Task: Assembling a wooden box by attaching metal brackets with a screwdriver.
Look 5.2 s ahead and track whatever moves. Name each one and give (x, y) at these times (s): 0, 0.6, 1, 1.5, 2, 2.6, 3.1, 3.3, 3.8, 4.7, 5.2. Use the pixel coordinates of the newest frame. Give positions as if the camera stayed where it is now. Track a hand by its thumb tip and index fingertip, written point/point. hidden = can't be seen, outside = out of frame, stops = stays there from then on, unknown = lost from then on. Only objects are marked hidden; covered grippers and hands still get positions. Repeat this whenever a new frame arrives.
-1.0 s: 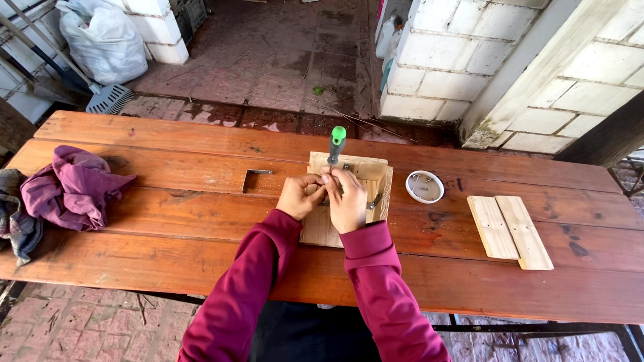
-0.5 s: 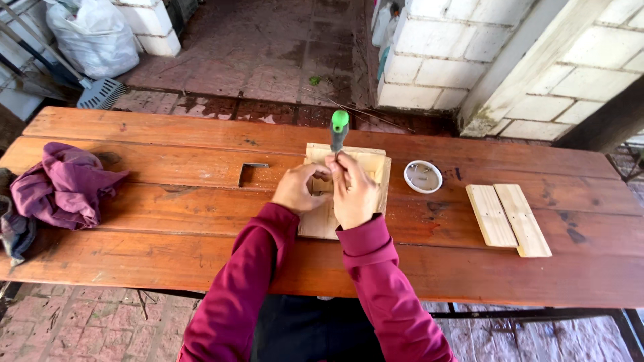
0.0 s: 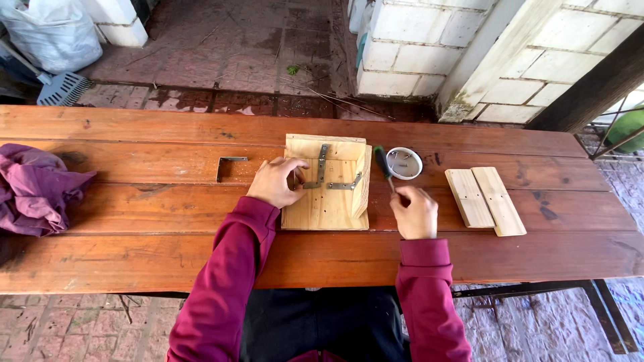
metal L-bracket: (306, 185) (300, 186) (297, 182) (296, 180) (296, 181) (309, 186) (312, 183) (312, 183) (282, 187) (239, 160) (233, 160)
left hand: (301, 188)/(308, 169) (298, 194)/(305, 167) (298, 196)/(305, 166) (299, 195)/(299, 165) (301, 195)/(303, 156) (301, 190)/(310, 164) (300, 189)/(309, 168) (301, 188)/(308, 164) (282, 175)/(292, 168) (228, 167)/(230, 157) (225, 162)/(224, 155)
right hand: (393, 195)/(395, 192) (316, 179)/(316, 183) (308, 188)/(307, 182) (305, 185)/(297, 169) (309, 179)/(305, 181) (429, 150)/(430, 145) (417, 162)/(417, 158) (418, 160)/(418, 156) (383, 170)/(381, 168) (382, 170)/(382, 167) (393, 168)/(393, 165)

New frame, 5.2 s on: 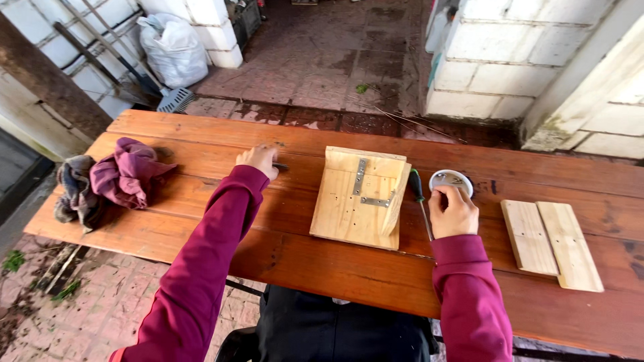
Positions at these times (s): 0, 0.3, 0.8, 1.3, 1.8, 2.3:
green-handled screwdriver: (422, 204) (422, 204) (409, 194) (326, 140) (338, 153) (336, 153)
left hand: (273, 169)/(275, 163) (313, 163)/(317, 138) (339, 166)/(332, 141) (363, 182)/(373, 165) (372, 194)/(375, 190) (371, 194)/(372, 191)
right hand: (434, 192)/(435, 189) (430, 196)/(435, 192) (416, 201)/(431, 192) (396, 147)/(427, 104) (375, 155)/(392, 118) (374, 147)/(376, 119)

